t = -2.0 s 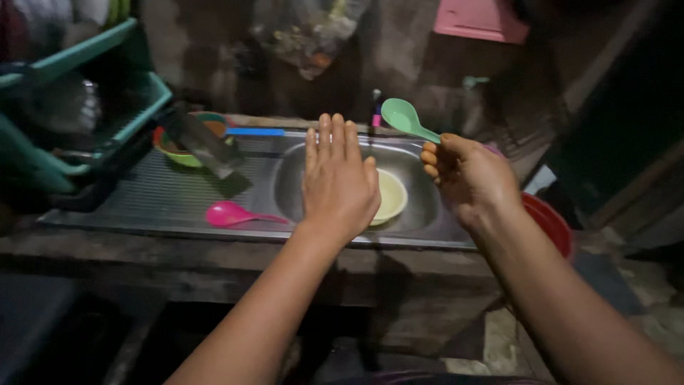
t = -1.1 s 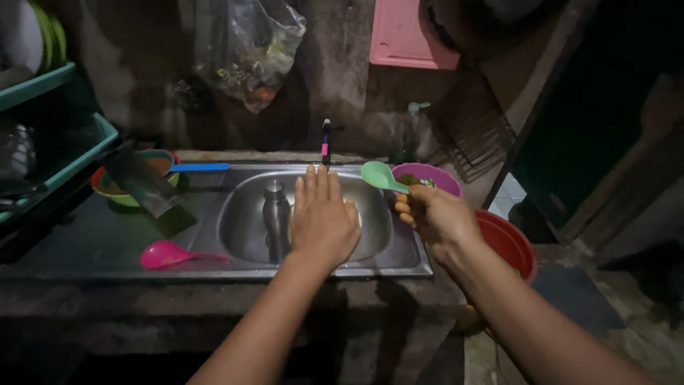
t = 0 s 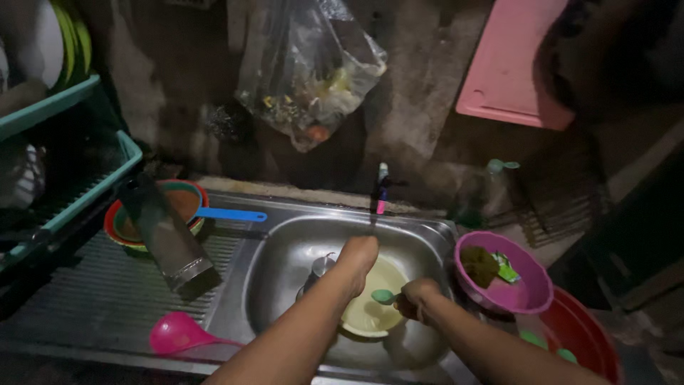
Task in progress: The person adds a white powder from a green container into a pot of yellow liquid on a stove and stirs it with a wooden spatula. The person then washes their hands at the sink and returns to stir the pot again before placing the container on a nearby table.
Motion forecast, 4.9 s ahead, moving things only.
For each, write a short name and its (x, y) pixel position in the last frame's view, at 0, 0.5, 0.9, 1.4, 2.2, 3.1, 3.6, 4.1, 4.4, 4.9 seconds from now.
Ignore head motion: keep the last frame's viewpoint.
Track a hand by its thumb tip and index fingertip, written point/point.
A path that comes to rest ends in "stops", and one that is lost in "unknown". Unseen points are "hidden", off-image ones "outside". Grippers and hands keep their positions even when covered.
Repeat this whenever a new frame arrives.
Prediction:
light green plastic spoon: (386, 297) (363, 313) stops
olive-brown scouring sponge: (478, 264) (478, 264) (478, 264) (478, 264) (478, 264) (478, 264) (478, 265) (453, 221) (406, 203) (395, 194)
left hand: (372, 245)/(376, 251) (362, 209)/(360, 217) (361, 198)/(366, 203) (357, 203)/(361, 206) (365, 204)/(370, 206) (370, 203)/(378, 204) (363, 204)/(368, 210) (380, 196)/(389, 205) (389, 175)/(403, 174) (400, 189)/(390, 190)
right hand: (404, 293)/(398, 297) (400, 207)/(403, 202) (393, 181)/(399, 167) (397, 182)/(397, 177) (373, 201)/(368, 201) (399, 172)/(396, 175) (465, 223)/(474, 217) (465, 199)/(463, 208) (400, 179)/(397, 170) (400, 188)/(389, 186)

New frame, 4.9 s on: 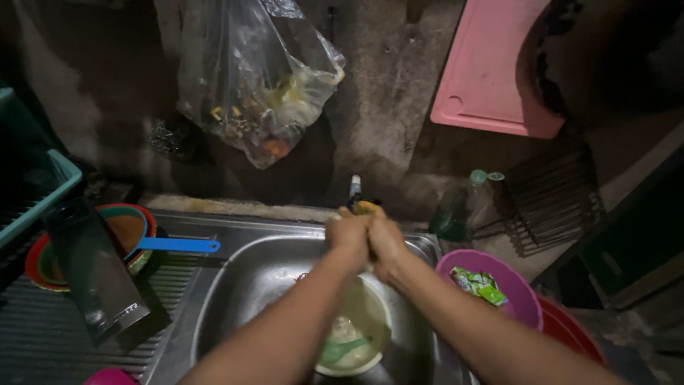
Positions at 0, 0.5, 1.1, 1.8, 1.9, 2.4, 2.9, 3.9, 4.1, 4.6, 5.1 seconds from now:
olive-brown scouring sponge: (367, 219) (367, 232) (361, 242) (458, 296) (464, 289) stops
left hand: (370, 216)/(359, 217) (347, 209)/(352, 217) (342, 216)/(352, 226) (347, 232)/(339, 239) (342, 232)/(336, 237) (335, 228)/(333, 230) (350, 226)/(352, 232) (352, 223)/(353, 225) (358, 231)/(358, 235) (351, 222)/(358, 228) (338, 216)/(348, 219)
right hand: (370, 218)/(358, 215) (361, 219)/(350, 220) (356, 225)/(350, 222) (445, 240)/(450, 242) (415, 217)/(419, 214) (364, 200)/(365, 197) (359, 235)/(357, 239) (342, 221)/(343, 231) (346, 224)/(345, 234) (353, 225)/(344, 226) (344, 227)/(336, 223)

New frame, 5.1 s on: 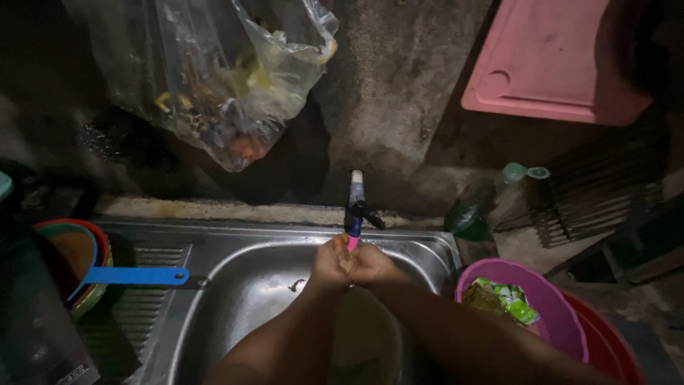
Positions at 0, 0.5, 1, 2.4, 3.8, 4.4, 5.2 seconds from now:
left hand: (339, 236)/(350, 239) (343, 239)/(352, 237) (348, 238)/(359, 240) (352, 335)/(315, 271) unknown
right hand: (347, 245)/(336, 240) (347, 238)/(339, 235) (352, 249)/(346, 251) (361, 330)/(385, 265) unknown

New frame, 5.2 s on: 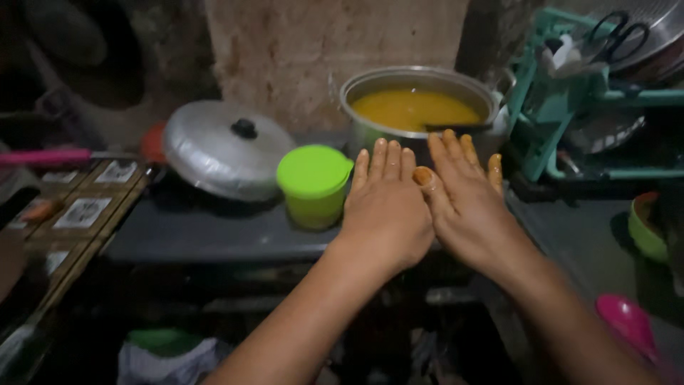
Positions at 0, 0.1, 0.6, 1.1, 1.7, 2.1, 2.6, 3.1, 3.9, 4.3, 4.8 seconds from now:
dark wooden spatula: (454, 128) (454, 128) (454, 128) (454, 128) (439, 96) (447, 87) (476, 96) (460, 103) (435, 106) (458, 104) (487, 97)
left hand: (419, 199)/(402, 151) (433, 171)/(415, 134) (411, 201)/(414, 198) (412, 187)/(429, 173) (354, 125)/(346, 103) (346, 116)/(339, 112) (340, 125)/(331, 133) (340, 132)/(330, 142) stops
right hand: (426, 178)/(436, 137) (434, 160)/(442, 126) (460, 193)/(456, 190) (483, 194)/(478, 181) (444, 90)/(456, 79) (448, 76)/(452, 69) (482, 70)/(486, 81) (465, 77)/(467, 90) (443, 92)/(441, 93) (466, 91)/(467, 89) (495, 82)/(496, 82)

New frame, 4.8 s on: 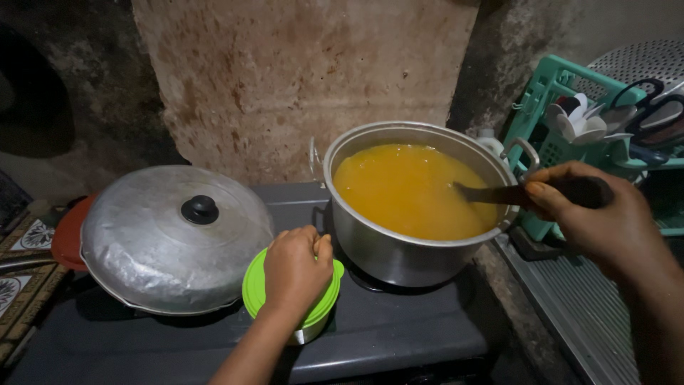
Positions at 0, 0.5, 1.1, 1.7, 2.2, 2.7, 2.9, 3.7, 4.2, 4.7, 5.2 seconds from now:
dark wooden spatula: (515, 195) (502, 204) (456, 217) (474, 215) (518, 205) (510, 201) (493, 198) (463, 217) (524, 214) (525, 193) (493, 188)
right hand: (534, 190)/(533, 185) (518, 197)/(519, 197) (464, 207)/(467, 210) (492, 204)/(492, 205) (541, 200)/(541, 196) (522, 192)/(525, 190) (505, 194)/(507, 191) (478, 198)/(475, 207) (557, 186)/(554, 189) (545, 178)/(547, 179) (508, 174)/(507, 172)

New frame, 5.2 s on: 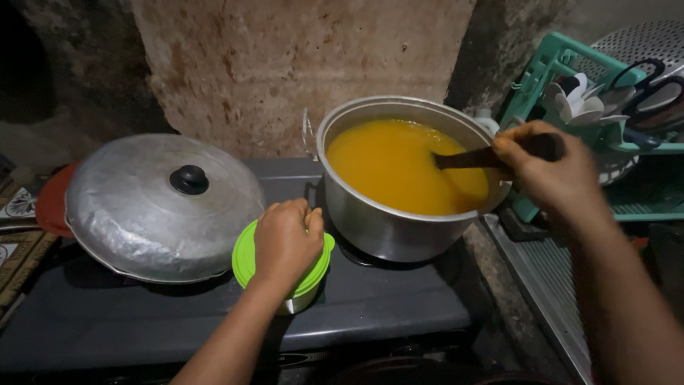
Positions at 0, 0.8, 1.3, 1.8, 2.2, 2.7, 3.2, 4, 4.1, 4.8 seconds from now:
dark wooden spatula: (486, 157) (465, 181) (524, 181) (517, 162) (498, 153) (446, 158) (478, 185) (495, 156) (488, 155) (440, 175)
round lime green container lid: (277, 258) (277, 258) (277, 258) (277, 258) (277, 258) (277, 258) (277, 258) (277, 258) (275, 261) (263, 260)
left hand: (318, 214)/(305, 226) (316, 213)/(304, 227) (317, 212)/(304, 223) (317, 213)/(304, 227) (317, 214)/(304, 228) (317, 214)/(305, 227) (316, 214)/(304, 226) (317, 214)/(304, 225) (324, 221)/(307, 226) (324, 259)/(314, 250)
right hand: (501, 146)/(500, 145) (490, 162)/(483, 172) (555, 157)/(545, 153) (535, 150)/(537, 152) (512, 139)/(512, 136) (459, 144)/(456, 145) (503, 172)/(499, 173) (515, 146)/(514, 145) (502, 144)/(501, 142) (460, 164)/(459, 167)

